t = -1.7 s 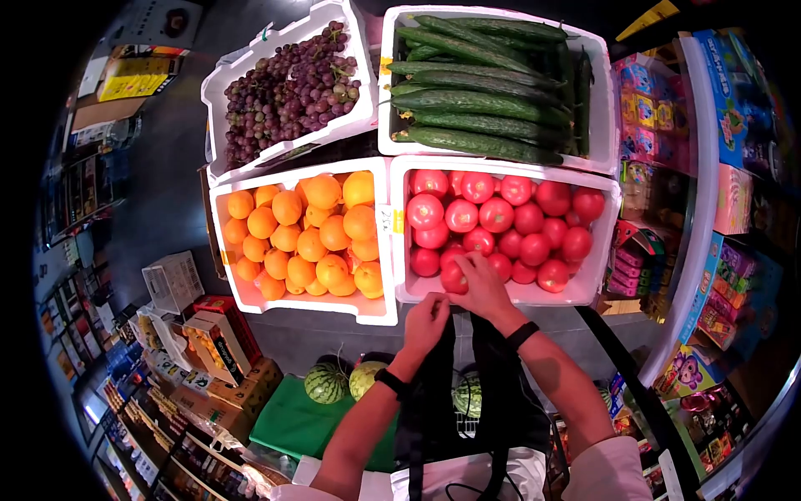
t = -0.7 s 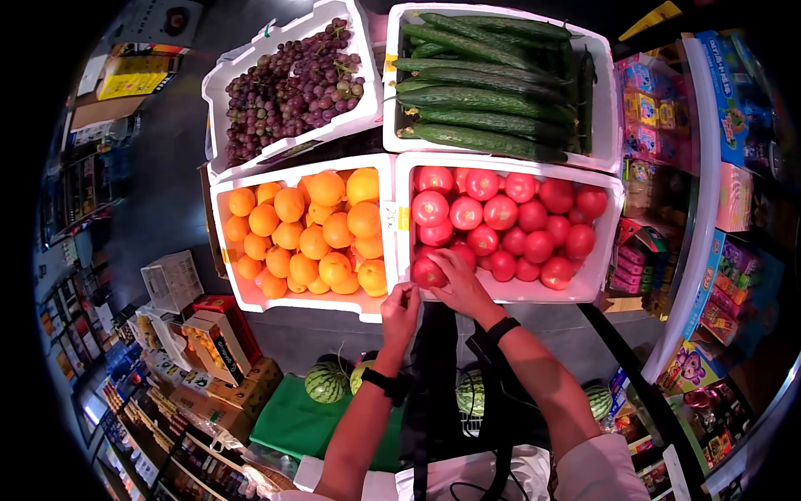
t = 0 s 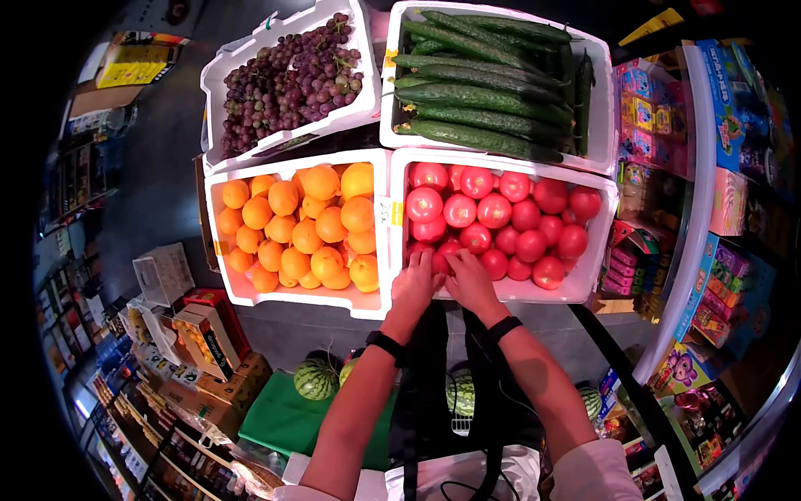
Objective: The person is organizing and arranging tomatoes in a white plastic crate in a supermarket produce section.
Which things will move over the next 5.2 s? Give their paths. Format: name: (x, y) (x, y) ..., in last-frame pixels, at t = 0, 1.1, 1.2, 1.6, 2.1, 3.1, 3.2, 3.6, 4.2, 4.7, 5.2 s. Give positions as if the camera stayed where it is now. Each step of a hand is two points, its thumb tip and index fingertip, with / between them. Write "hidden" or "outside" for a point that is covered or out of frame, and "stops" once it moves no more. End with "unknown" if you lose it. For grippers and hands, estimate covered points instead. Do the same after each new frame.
red tomato: (493, 263) (493, 259) (494, 258) (489, 258) (494, 282) (470, 218) (468, 212) (459, 189) stops
red tomato: (519, 267) hidden hidden hidden hidden hidden hidden hidden (531, 264) (500, 304) (476, 239)
left hand: (442, 274)/(427, 246) (449, 260)/(419, 236) (450, 259)/(420, 235) (447, 260)/(419, 234) (487, 309)/(484, 268) (475, 229)/(464, 186) (478, 215)/(468, 172) (465, 205)/(457, 163) (478, 225)/(473, 184) (507, 327)/(501, 279) (467, 252)/(465, 217)
right hand: (448, 271)/(446, 252) (489, 270)/(490, 245) (488, 272)/(489, 247) (491, 263)/(492, 250) (486, 286)/(500, 265) (484, 258)/(487, 231) (487, 259)/(488, 233) (526, 261)/(538, 241) (541, 260)/(537, 247) (509, 290)/(487, 290) (553, 285)/(565, 270)

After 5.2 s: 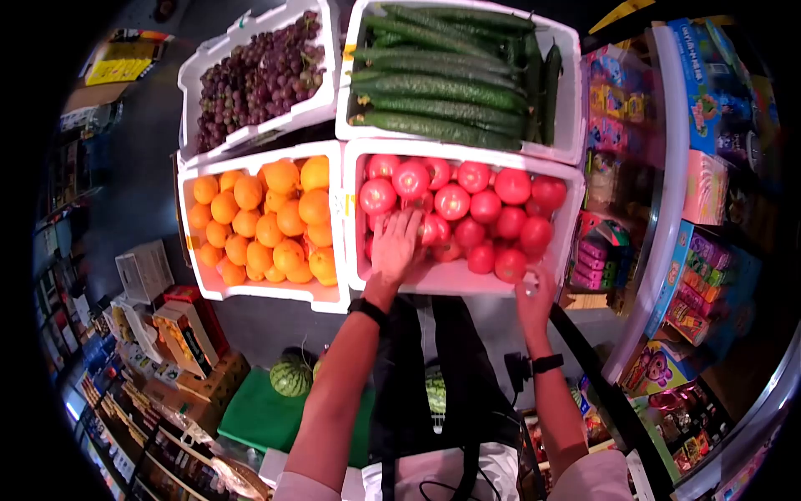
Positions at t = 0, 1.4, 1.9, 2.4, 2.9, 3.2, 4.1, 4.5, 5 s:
red tomato: (509, 264) (450, 258) stops
red tomato: hidden hidden hidden hidden (484, 259) (484, 256) (480, 282) (471, 233) (459, 178)
left hand: (422, 244)/(418, 208) (422, 252)/(414, 213) (408, 269)/(411, 239) (437, 305)/(445, 277) (460, 291)/(464, 266) (460, 304)/(462, 278) (488, 298)/(481, 253) (466, 199)/(456, 160) (468, 190)/(449, 156)
right hand: (515, 279)/(528, 263) (442, 272)/(455, 235) (444, 267)/(455, 236) (452, 264)/(459, 235) (482, 270)/(496, 243) (474, 266)/(493, 238) (475, 305)/(495, 259) (481, 302)/(500, 260) (523, 263)/(545, 239)

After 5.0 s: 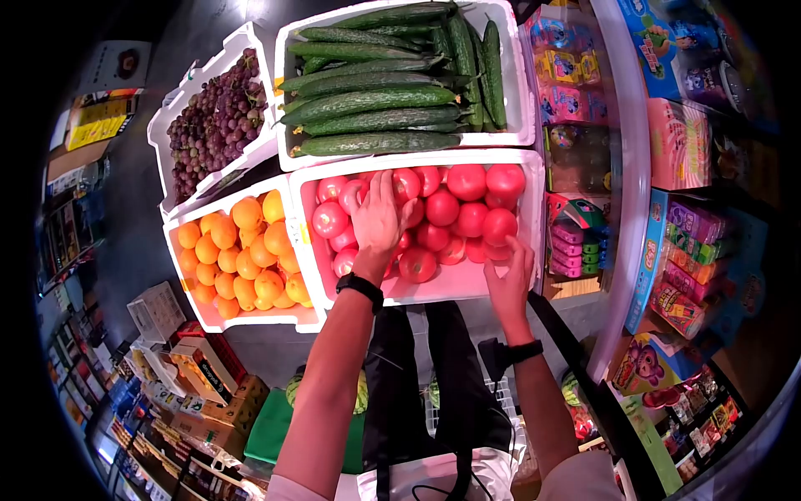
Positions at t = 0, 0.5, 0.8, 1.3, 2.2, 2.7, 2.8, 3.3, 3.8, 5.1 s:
red tomato: (499, 227) (496, 229) (476, 271) (429, 266) (428, 233) (425, 238) (425, 235) (423, 239) (421, 243) (415, 240)
red tomato: hidden hidden (497, 244) (497, 244) (494, 244) (491, 247) (489, 251) (477, 270) (482, 283) (452, 303)
left hand: (412, 196)/(386, 167) (400, 206)/(387, 178) (455, 288)/(450, 241) (437, 279)/(421, 240) (433, 250)/(420, 210) (434, 254)/(419, 213) (434, 252)/(418, 212) (433, 254)/(414, 212) (429, 260)/(413, 219) (463, 322)/(448, 281)
right hand: (485, 261)/(505, 233) (485, 240)/(508, 209) (495, 271)/(478, 246) (452, 275)/(452, 261) (493, 260)/(501, 232) (494, 246)/(498, 221) (489, 256)/(496, 223) (467, 277)/(486, 249) (502, 273)/(487, 258) (478, 288)/(469, 281)

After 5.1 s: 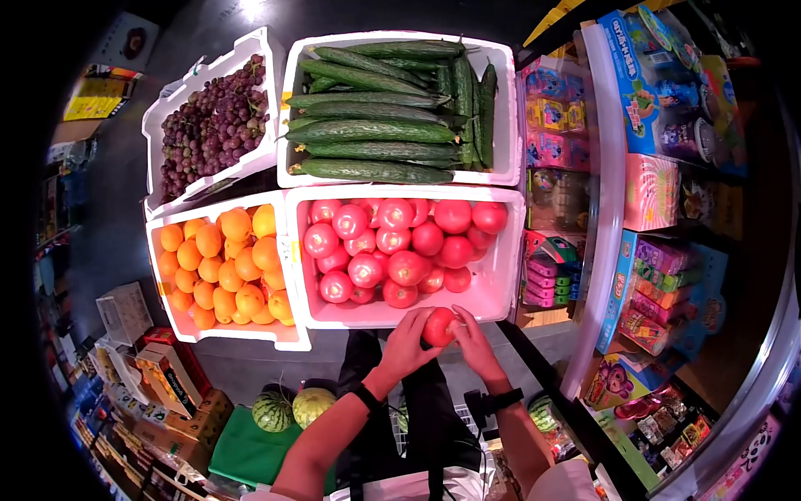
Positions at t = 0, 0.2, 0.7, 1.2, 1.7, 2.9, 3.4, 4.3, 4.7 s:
red tomato: (439, 327) (443, 326) (458, 313) (441, 329) (455, 287) (445, 281) (455, 281) (397, 356) (402, 367)
left hand: (446, 345)/(434, 307) (439, 345)/(436, 305) (443, 323)/(443, 298) (434, 322)/(434, 316) (403, 356)/(397, 354) (394, 374)/(393, 366) (390, 372)/(391, 365) (401, 350)/(399, 337) (407, 363)/(402, 348)
right hand: (461, 314)/(450, 308) (430, 338)/(448, 303) (446, 327)/(460, 288) (438, 344)/(448, 304) (445, 298)/(471, 269) (432, 290)/(459, 266) (439, 286)/(468, 270) (458, 290)/(480, 270) (447, 280)/(470, 269)

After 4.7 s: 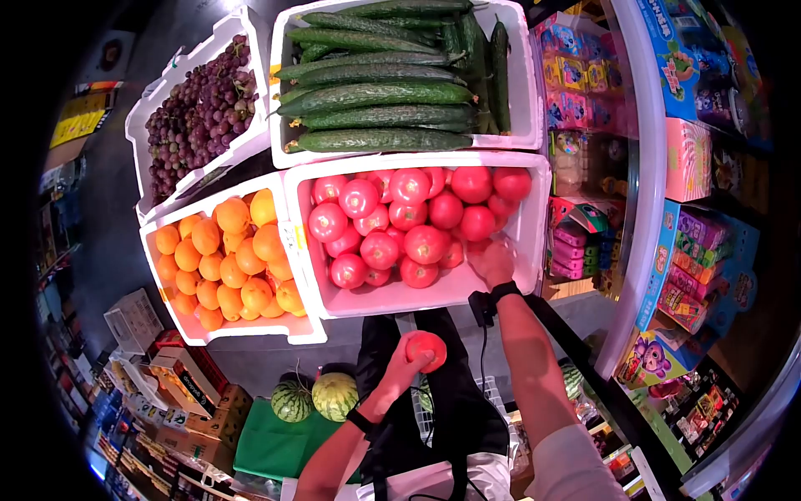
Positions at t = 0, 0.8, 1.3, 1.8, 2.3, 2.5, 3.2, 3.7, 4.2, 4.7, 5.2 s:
red tomato: (425, 352) (454, 314) (482, 263) (474, 255) (477, 250) (470, 260) (473, 257) (474, 255) (477, 257) (483, 254) (483, 254)
red tomato: (477, 223) (477, 223) (477, 223) (477, 223) (477, 223) (477, 223) (477, 223) (477, 223) (477, 223) (479, 223) (493, 285)
left hand: (431, 348)/(423, 331) (462, 312)/(449, 295) (460, 314)/(450, 294) (446, 346)/(438, 326) (447, 348)/(436, 325) (445, 348)/(435, 325) (447, 342)/(437, 320) (444, 343)/(434, 322) (443, 344)/(433, 321) (437, 340)/(428, 321) (492, 307)/(473, 252)
right hand: (466, 254)/(488, 240) (478, 317)/(480, 283) (466, 274)/(494, 243) (459, 267)/(488, 236) (463, 251)/(498, 226) (464, 226)/(497, 215) (465, 267)/(483, 241) (460, 261)/(485, 237) (458, 259)/(485, 242) (462, 224)/(491, 214) (518, 264)/(472, 266)

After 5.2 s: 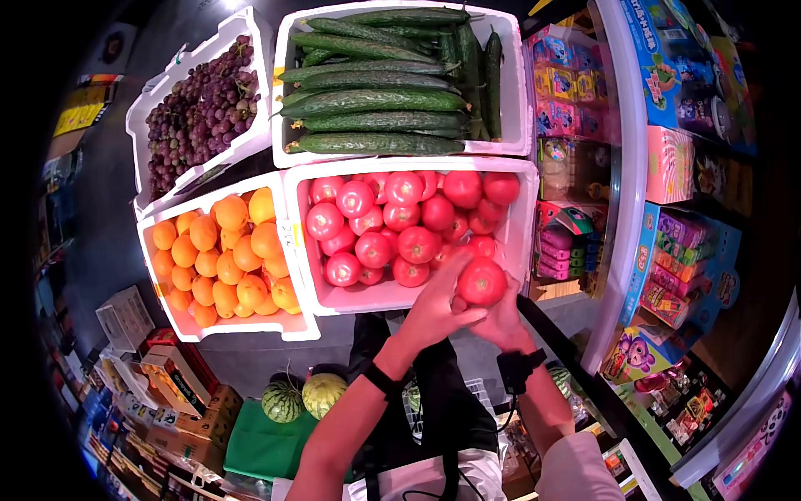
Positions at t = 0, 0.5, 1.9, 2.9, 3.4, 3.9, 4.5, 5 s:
red tomato: (482, 282) (458, 294) (505, 275) (433, 322) (424, 334) (424, 336) (424, 328) (449, 293)
left hand: (481, 303)/(463, 251) (455, 314)/(450, 271) (467, 265)/(468, 243) (443, 335)/(422, 299) (432, 341)/(414, 310) (431, 342)/(414, 314) (432, 334)/(414, 304) (462, 308)/(438, 263)
right hand: (506, 264)/(462, 265) (446, 308)/(464, 275) (500, 276)/(509, 265) (460, 253)/(485, 227) (460, 248)/(487, 226) (452, 265)/(475, 234) (456, 268)/(475, 234) (469, 289)/(466, 270)

